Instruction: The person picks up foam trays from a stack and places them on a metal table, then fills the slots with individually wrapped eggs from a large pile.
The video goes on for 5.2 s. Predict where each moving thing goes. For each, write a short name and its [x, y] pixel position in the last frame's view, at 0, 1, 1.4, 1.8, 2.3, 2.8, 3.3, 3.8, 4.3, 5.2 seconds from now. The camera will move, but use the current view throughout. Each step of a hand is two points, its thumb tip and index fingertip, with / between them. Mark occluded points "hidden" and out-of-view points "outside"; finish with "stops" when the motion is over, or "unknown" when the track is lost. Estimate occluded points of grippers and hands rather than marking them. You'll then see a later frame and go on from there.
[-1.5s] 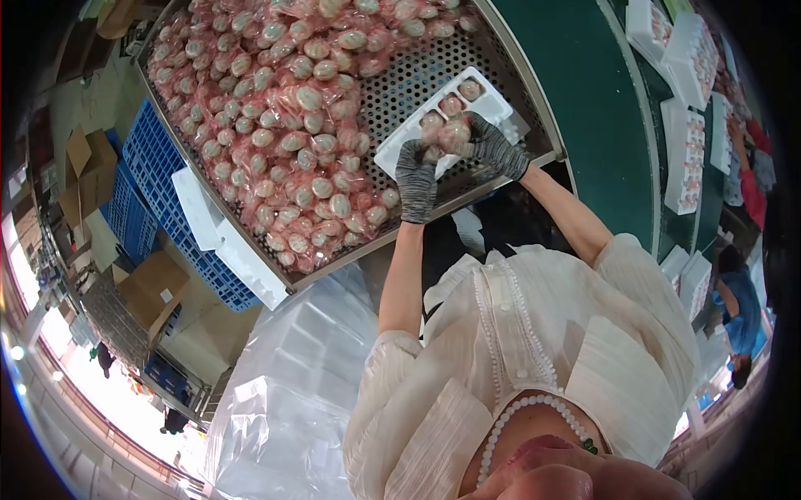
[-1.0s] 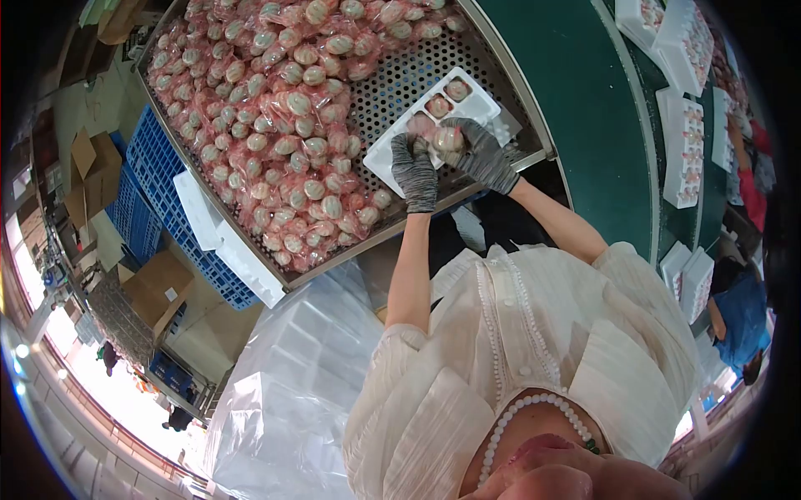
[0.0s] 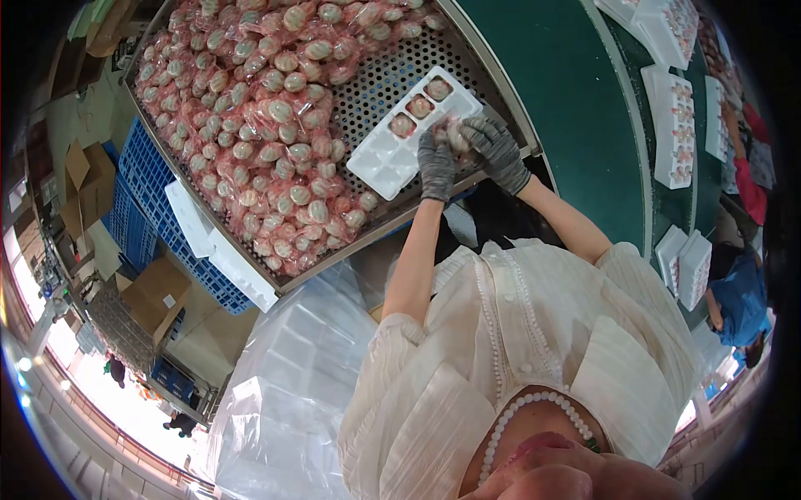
egg in red-printed wrapper: [456, 135] [454, 110] hidden hidden hidden hidden [462, 109] stops
egg in red-printed wrapper: hidden hidden hidden hidden [280, 111] [310, 152] [391, 135] [438, 138] stops
left hand: [442, 132]/[443, 123] [453, 128]/[447, 112] [448, 126]/[444, 112] [375, 168]/[372, 160] [313, 173]/[312, 162] [285, 171]/[275, 162] [373, 152]/[372, 146] [429, 150]/[426, 134] [440, 149]/[425, 122] [326, 210]/[294, 208]
right hand: [469, 154]/[466, 130] [456, 111]/[459, 107] [456, 106]/[457, 104] [359, 127]/[353, 106] [289, 119]/[271, 98] [310, 148]/[308, 146] [401, 129]/[399, 136] [439, 153]/[445, 126] [446, 134]/[448, 121] [445, 129]/[445, 126]

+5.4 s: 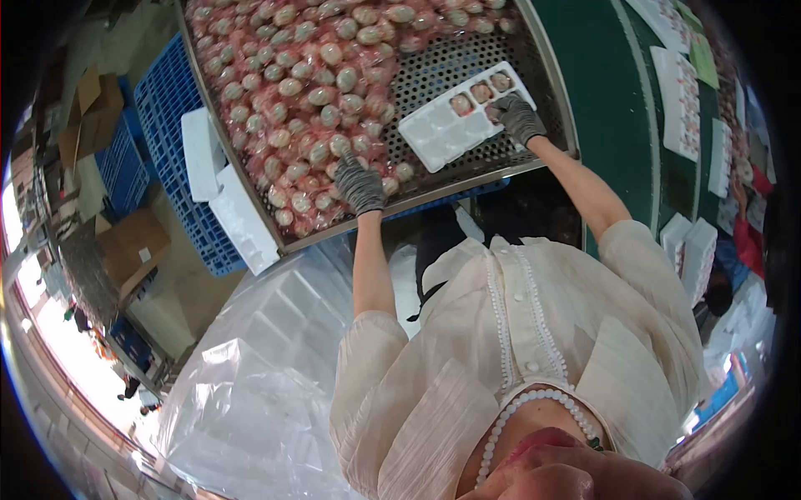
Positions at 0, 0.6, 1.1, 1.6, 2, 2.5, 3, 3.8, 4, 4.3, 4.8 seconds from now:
egg in red-printed wrapper: [340, 150] [411, 149] [458, 141] [460, 144] [468, 143] [479, 136] [475, 127] stops
left hand: [370, 170]/[345, 148] [417, 149]/[415, 136] [450, 131]/[450, 125] [436, 131]/[459, 130] [461, 133]/[457, 123] [460, 127]/[466, 125] [469, 144]/[466, 124] [475, 140]/[469, 124] [421, 155]/[399, 140] [380, 174]/[357, 161] [392, 162]/[389, 150]
right hand: [490, 113]/[495, 109] [501, 107]/[503, 101] [499, 120]/[493, 113] [467, 151]/[463, 139] [469, 150]/[475, 128] [497, 130]/[484, 130] [481, 135]/[487, 119] [479, 132]/[479, 129] [477, 139]/[476, 133] [396, 150]/[399, 139] [398, 174]/[391, 164]

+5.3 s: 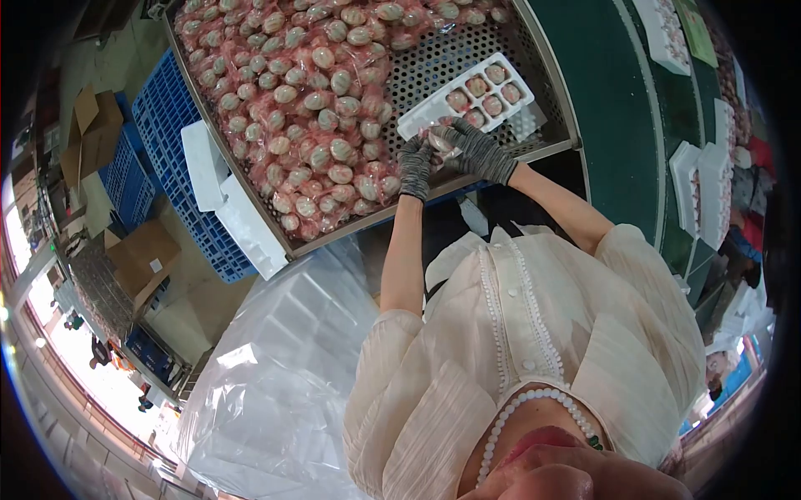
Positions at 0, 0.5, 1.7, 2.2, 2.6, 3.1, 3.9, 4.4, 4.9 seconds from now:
egg in red-printed wrapper: [441, 139] [456, 123] [438, 115] stops
egg in red-printed wrapper: hidden hidden hidden [318, 154] [338, 169] [443, 148] [458, 141] [467, 139] [455, 142]
left hand: [430, 141]/[432, 137] [442, 128]/[441, 118] [434, 126]/[430, 119] [354, 142]/[322, 140] [357, 153]/[352, 149] [419, 146]/[412, 133] [440, 147]/[435, 144] [447, 150]/[443, 144] [447, 154]/[445, 142]
right hand: [447, 165]/[439, 130] [466, 141]/[468, 115] [436, 120]/[438, 116] [446, 129]/[446, 118] [427, 144]/[425, 133] [445, 164]/[447, 125] [471, 133]/[470, 134] [467, 144]/[472, 130] [458, 142]/[459, 129]

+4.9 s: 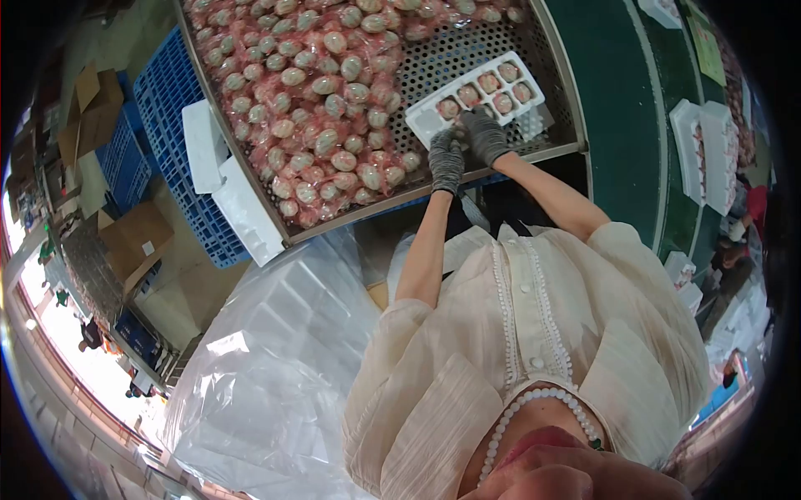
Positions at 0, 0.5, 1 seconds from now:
left hand: [452, 142]/[450, 131] [359, 108]/[350, 91] [354, 106]/[350, 91]

